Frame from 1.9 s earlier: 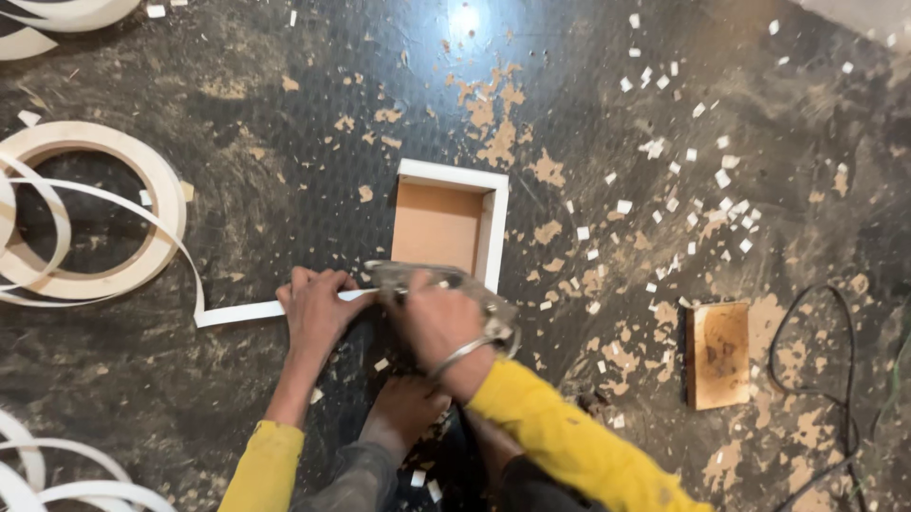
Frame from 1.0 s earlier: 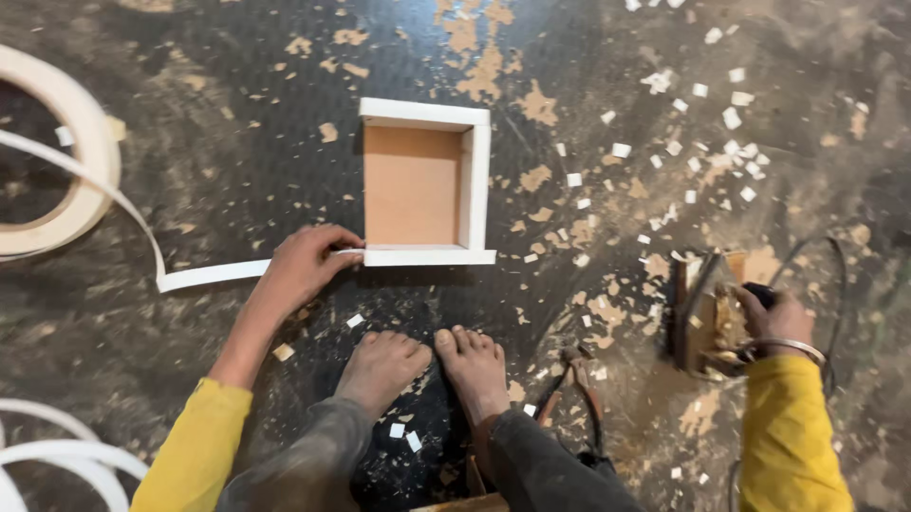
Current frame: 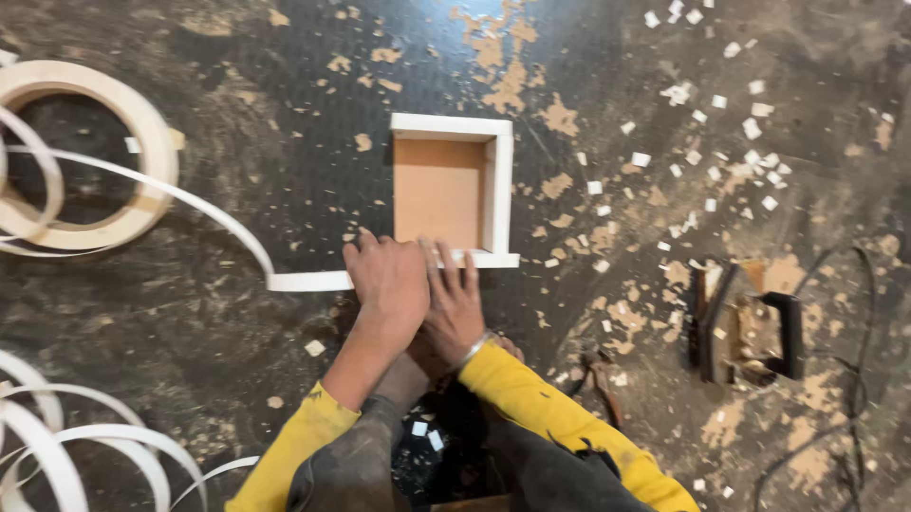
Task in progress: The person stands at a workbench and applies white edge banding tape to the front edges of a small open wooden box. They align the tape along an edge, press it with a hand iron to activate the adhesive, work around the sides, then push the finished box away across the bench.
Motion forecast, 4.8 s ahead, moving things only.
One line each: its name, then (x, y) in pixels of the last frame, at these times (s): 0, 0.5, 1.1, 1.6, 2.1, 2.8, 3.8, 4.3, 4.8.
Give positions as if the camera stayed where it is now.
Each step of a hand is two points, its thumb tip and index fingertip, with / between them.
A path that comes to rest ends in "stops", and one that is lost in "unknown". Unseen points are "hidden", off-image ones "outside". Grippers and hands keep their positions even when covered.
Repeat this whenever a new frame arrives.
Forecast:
small open wooden box with white edges: (451, 191) (451, 191) (451, 191) (451, 191) (440, 192) (440, 195) (438, 169) (439, 186) (438, 194)
long white edge banding strip: (309, 282) (244, 277) (250, 306) (185, 350) stops
left hand: (406, 266)/(397, 264) (383, 256)/(380, 258) (389, 256)/(388, 256) (408, 216)/(389, 187) (422, 213)/(412, 219) (426, 202)/(421, 222) (420, 158)/(414, 180) (425, 190)/(419, 207) (423, 208)/(419, 220)
right hand: (416, 304)/(406, 263) (410, 306)/(403, 257) (423, 289)/(405, 252) (452, 230)/(449, 207) (462, 204)/(499, 166) (496, 185)/(493, 157) (485, 203)/(495, 203) (487, 227)/(495, 230) (546, 226)/(541, 231)

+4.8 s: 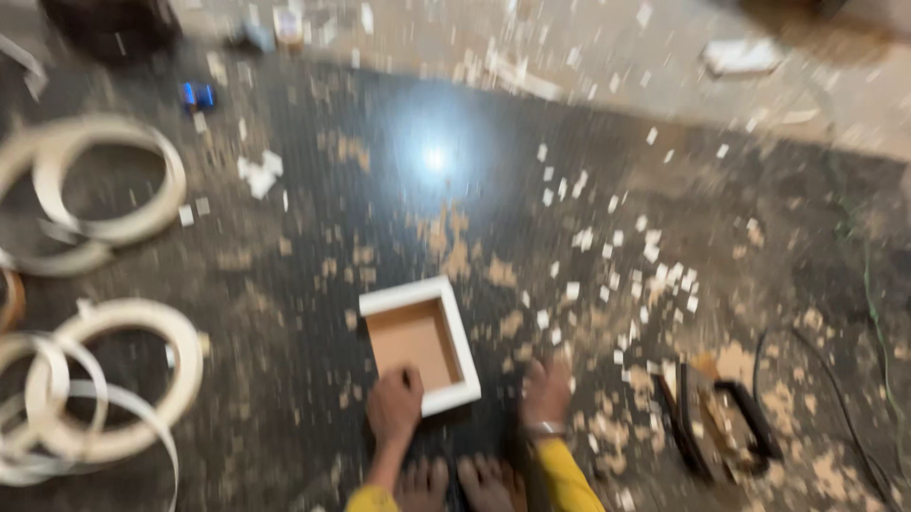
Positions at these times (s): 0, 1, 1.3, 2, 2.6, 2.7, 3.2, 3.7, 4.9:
small open wooden box with white edges: (419, 350) (419, 349) (419, 349) (419, 349) (441, 386) (455, 399) (458, 409) (436, 414) (435, 341)
old hand iron with black handle: (723, 421) (723, 421) (723, 421) (737, 425) (526, 364) (524, 368) (527, 383) (504, 376) (727, 410)
left hand: (410, 365)/(410, 377) (348, 367)/(368, 373) (371, 410)/(374, 402) (306, 482)/(300, 456) (398, 403)/(371, 388) (417, 436)/(379, 408) (417, 403)/(408, 374) (393, 406)/(382, 377) (452, 357)/(441, 332)
right hand: (523, 360)/(521, 366) (540, 360)/(535, 347) (603, 478)/(620, 448) (744, 411)/(750, 397) (565, 346)/(562, 349) (558, 350)/(561, 358) (541, 358)/(558, 358) (497, 364)/(521, 360) (536, 374)/(557, 345)

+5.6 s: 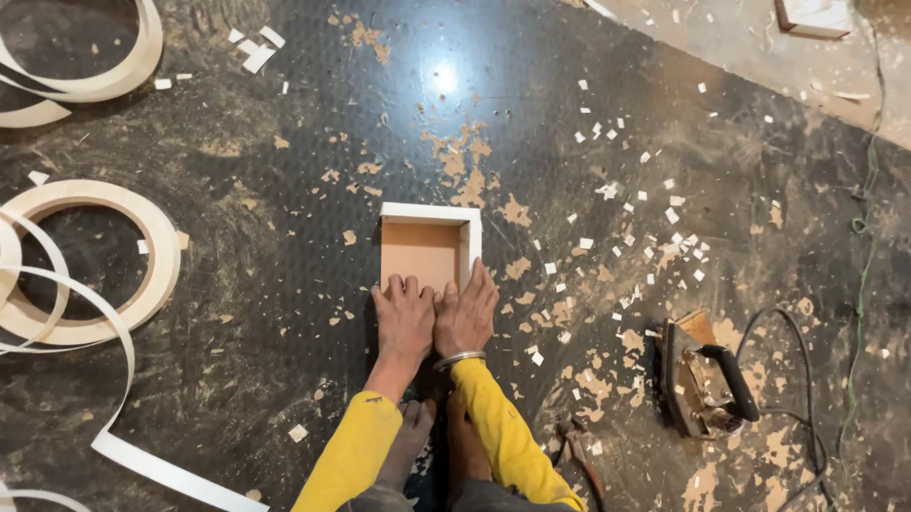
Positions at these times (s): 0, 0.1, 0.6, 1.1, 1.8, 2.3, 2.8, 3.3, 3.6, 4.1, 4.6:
small open wooden box with white edges: (430, 265) (432, 264) (429, 264) (426, 280) (426, 280) (426, 280) (426, 280) (454, 314) (485, 250) (458, 260) (451, 255)
left hand: (427, 305)/(419, 298) (426, 299)/(414, 303) (404, 281)/(405, 303) (382, 212)/(383, 213) (395, 214)/(379, 216) (368, 225)/(368, 223) (332, 312)/(330, 312) (381, 344)/(373, 332) (415, 298)/(397, 271) (412, 325)/(388, 294) (410, 301)/(379, 284)
right hand: (452, 286)/(481, 260) (448, 286)/(481, 259) (443, 287)/(478, 258) (417, 240)/(407, 209) (402, 256)/(396, 216) (401, 255)/(396, 211) (461, 278)/(486, 249) (456, 361)/(474, 355) (486, 306)/(510, 296) (475, 304)/(494, 292) (462, 302)/(490, 287)

